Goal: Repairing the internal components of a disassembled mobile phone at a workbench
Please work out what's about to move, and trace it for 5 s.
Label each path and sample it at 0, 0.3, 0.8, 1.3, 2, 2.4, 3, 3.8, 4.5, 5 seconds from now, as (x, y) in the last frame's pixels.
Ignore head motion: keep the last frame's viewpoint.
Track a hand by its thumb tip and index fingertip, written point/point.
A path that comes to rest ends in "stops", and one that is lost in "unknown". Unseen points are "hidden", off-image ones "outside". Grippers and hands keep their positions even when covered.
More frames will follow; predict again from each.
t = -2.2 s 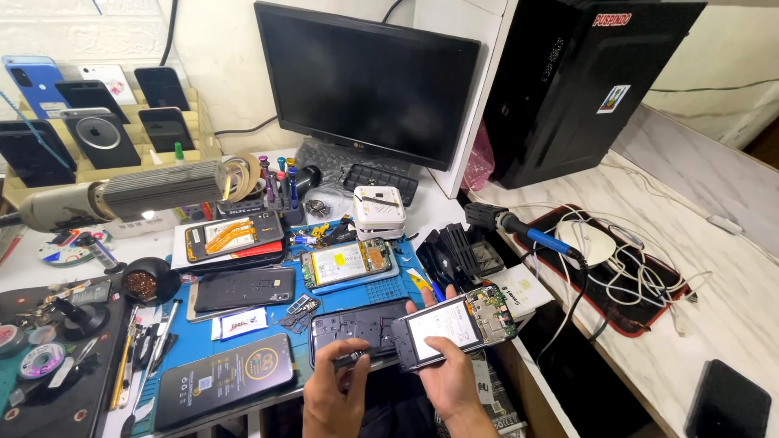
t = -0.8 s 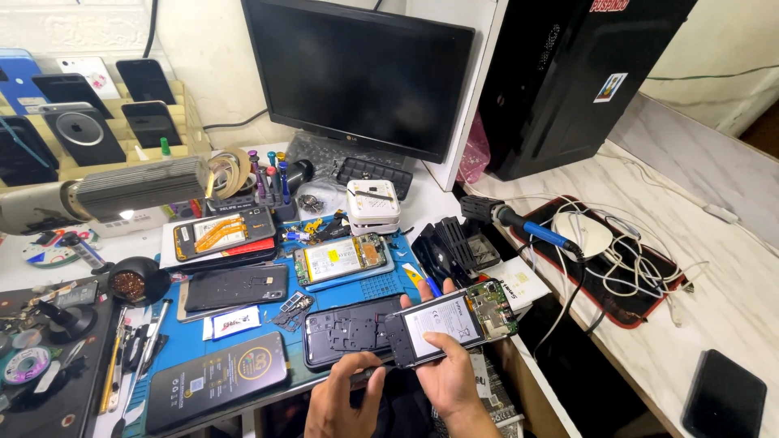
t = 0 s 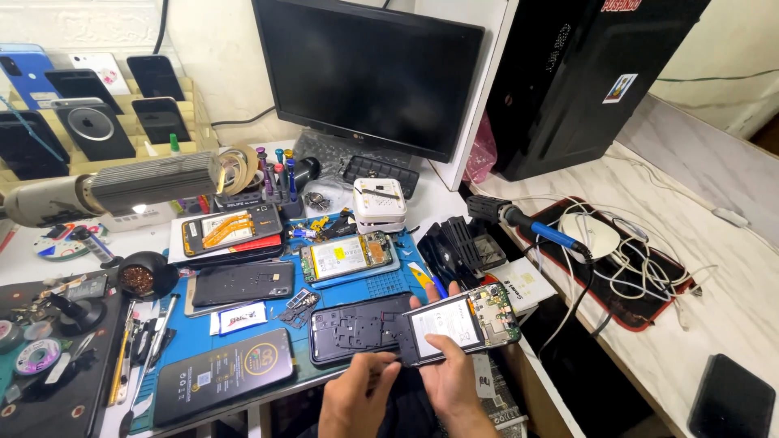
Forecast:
opened phone with exposed battery: (456, 325) (457, 324) (461, 322) (461, 322) (462, 323) (458, 323) (398, 354) (433, 331) (441, 330) (443, 329)
small dark hand tool: (372, 366) (373, 363) (371, 357) (371, 359) (363, 358) (341, 352) (337, 342) (340, 372) (353, 376) hidden
small black phone speaker cover: (405, 339) (407, 338) (410, 337) (412, 337) (410, 337) (407, 341) (381, 408) (395, 363) (396, 356) (397, 355)
left hand: (395, 369)/(388, 363) (387, 369)/(379, 334) (384, 359)/(364, 354) (391, 362)/(368, 358) (382, 361)/(366, 355) (360, 353)/(344, 348) (344, 347)/(329, 344) (362, 367)/(332, 357) (371, 368)/(349, 366) (380, 373)/(367, 366)
right hand: (427, 337)/(454, 284) (430, 336)/(456, 285) (432, 331)/(461, 283) (433, 331)/(462, 285) (434, 331)/(463, 285) (432, 335)/(455, 285) (392, 370)/(366, 325) (421, 344)/(418, 291) (424, 342)/(433, 286) (425, 341)/(435, 287)

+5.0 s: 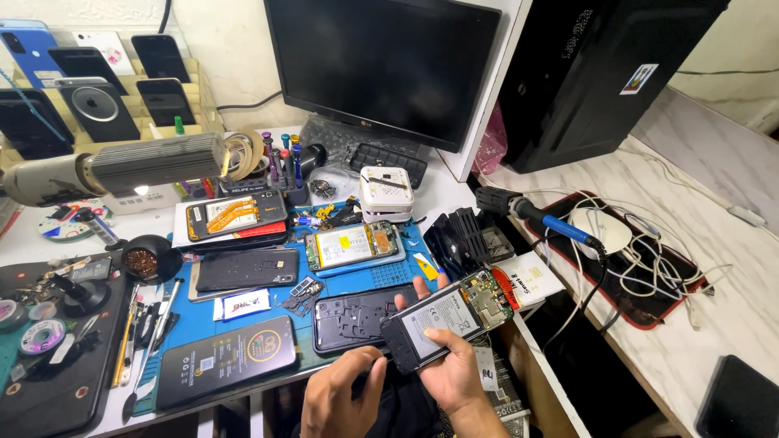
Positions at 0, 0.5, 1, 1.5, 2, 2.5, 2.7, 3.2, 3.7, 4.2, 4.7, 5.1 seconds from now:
opened phone with exposed battery: (447, 320) (446, 321) (437, 323) (429, 326) (435, 324) (439, 323) (438, 324) (400, 344) (407, 338) (437, 324) (418, 333) (411, 337)
small dark hand tool: hidden hidden hidden (355, 355) (364, 354) (361, 357) (359, 358) (321, 331) (333, 354) hidden hidden hidden
small black phone speaker cover: (399, 346) (399, 346) (394, 358) (385, 355) (390, 351) (393, 347) (392, 348) (370, 392) (379, 382) (395, 351) (393, 387) (384, 392)
left hand: (382, 363)/(369, 356) (383, 357)/(379, 366) (370, 376)/(391, 333) (377, 348)/(347, 354) (374, 362)/(372, 353) (376, 355)/(370, 346) (375, 354)/(364, 349) (325, 336)/(318, 340) (345, 343)/(340, 352) (397, 377)/(373, 320) (382, 399)/(391, 372) (378, 405)/(378, 385)
right hand: (428, 332)/(439, 278) (427, 334)/(439, 278) (411, 339)/(428, 284) (408, 343)/(421, 288) (413, 339)/(429, 285) (418, 337)/(435, 284) (418, 337)/(433, 284) (387, 364)/(372, 309) (396, 351)/(380, 306) (423, 337)/(425, 284) (407, 354)/(392, 297) (403, 359)/(385, 303)

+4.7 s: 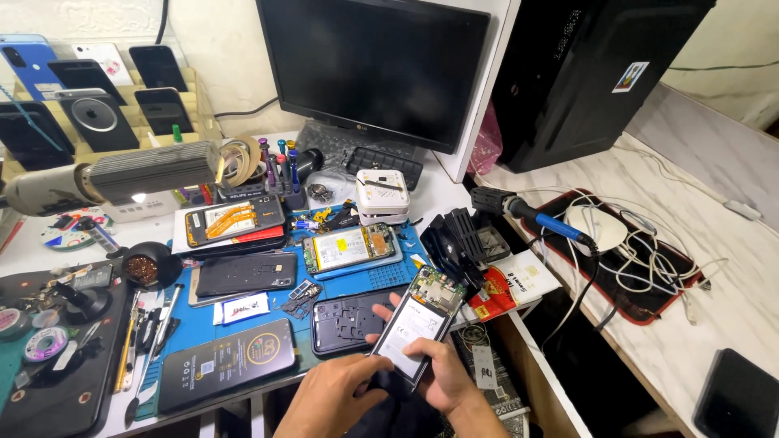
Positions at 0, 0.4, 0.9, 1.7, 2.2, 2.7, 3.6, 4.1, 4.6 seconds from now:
opened phone with exposed battery: (416, 331) (409, 335) (422, 327) (437, 324) (441, 325) (441, 322) (496, 319) (482, 318) (445, 323)
small black phone speaker cover: (393, 384) (384, 390) (357, 364) (246, 360) (242, 361) (242, 361) (256, 367) (292, 327) (305, 289)
left hand: (382, 396)/(391, 370) (378, 403)/(378, 383) (366, 388)/(366, 386) (234, 372)/(227, 377) (211, 381)/(218, 351) outside (241, 387)/(241, 370) (282, 340)/(287, 334) (349, 328)/(361, 324)
right hand: (405, 351)/(390, 297) (401, 356)/(383, 302) (414, 339)/(402, 289) (425, 336)/(421, 283) (429, 336)/(427, 281) (426, 338)/(424, 281) (472, 322)/(501, 279) (456, 326)/(482, 278) (428, 336)/(432, 281)

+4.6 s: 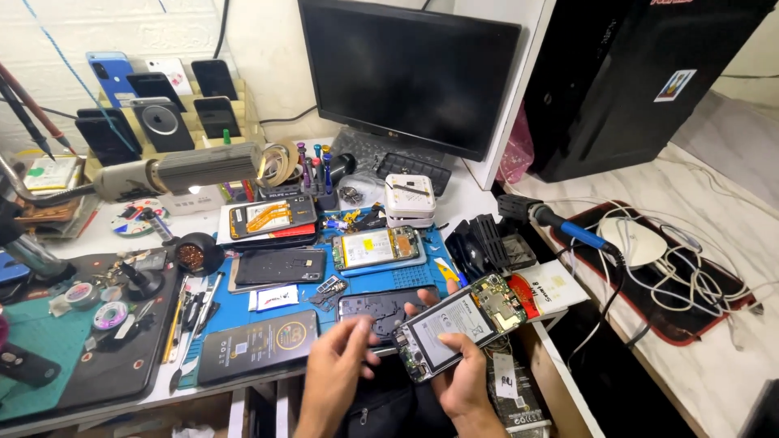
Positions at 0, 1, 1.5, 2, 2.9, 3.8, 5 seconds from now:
opened phone with exposed battery: (459, 326) (436, 341) (432, 338) (421, 332) (427, 329) (429, 330) (400, 355)
left hand: (365, 324)/(378, 322) (392, 383)/(388, 351) (393, 385)/(388, 357) (386, 375)/(380, 361) (381, 373)/(386, 352) (385, 375)/(385, 353) (344, 358)/(333, 328)
right hand: (440, 337)/(449, 285) (409, 344)/(429, 291) (408, 345)/(426, 291) (424, 327)/(419, 294) (431, 323)/(424, 292) (433, 324)/(428, 291) (404, 344)/(397, 317)

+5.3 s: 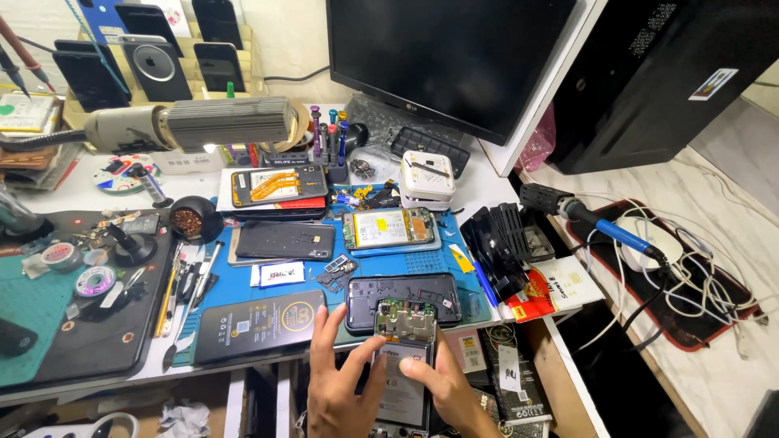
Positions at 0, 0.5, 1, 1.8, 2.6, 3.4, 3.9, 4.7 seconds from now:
opened phone with exposed battery: (403, 371) (388, 381) (401, 368) (436, 350) (439, 349) (438, 348) (445, 347) (443, 338)
left hand: (379, 355)/(382, 341) (390, 360)/(399, 345) (369, 353)/(369, 343) (398, 368)/(409, 359) (401, 366)/(412, 344) (403, 388)/(411, 369) (403, 393)/(413, 367) (406, 383)/(419, 357)
right hand: (406, 361)/(403, 322) (390, 370)/(380, 323) (403, 353)/(399, 330) (477, 325)/(417, 317) (490, 326)/(403, 324) (480, 310)/(404, 321) (492, 315)/(411, 318) (485, 320)/(419, 310)

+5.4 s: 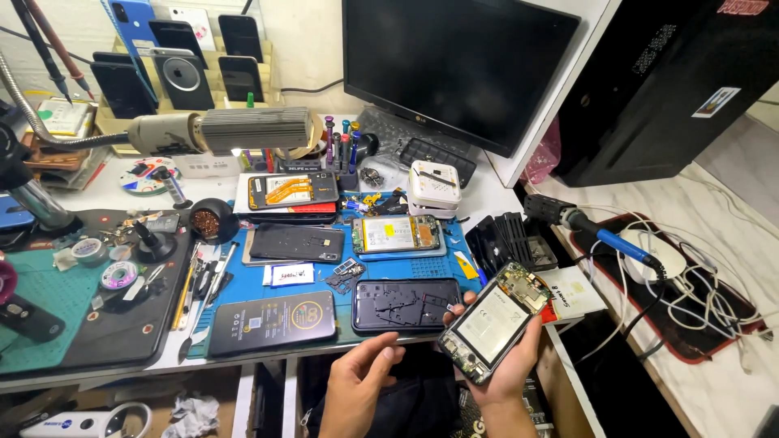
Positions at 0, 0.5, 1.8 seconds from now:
opened phone with exposed battery: (494, 322) (498, 324) (443, 337)
left hand: (389, 351)/(398, 335) (403, 363)/(414, 356) (417, 376)/(420, 346)
right hand: (539, 311)/(486, 288) (548, 314)/(487, 293) (489, 317)/(418, 311)

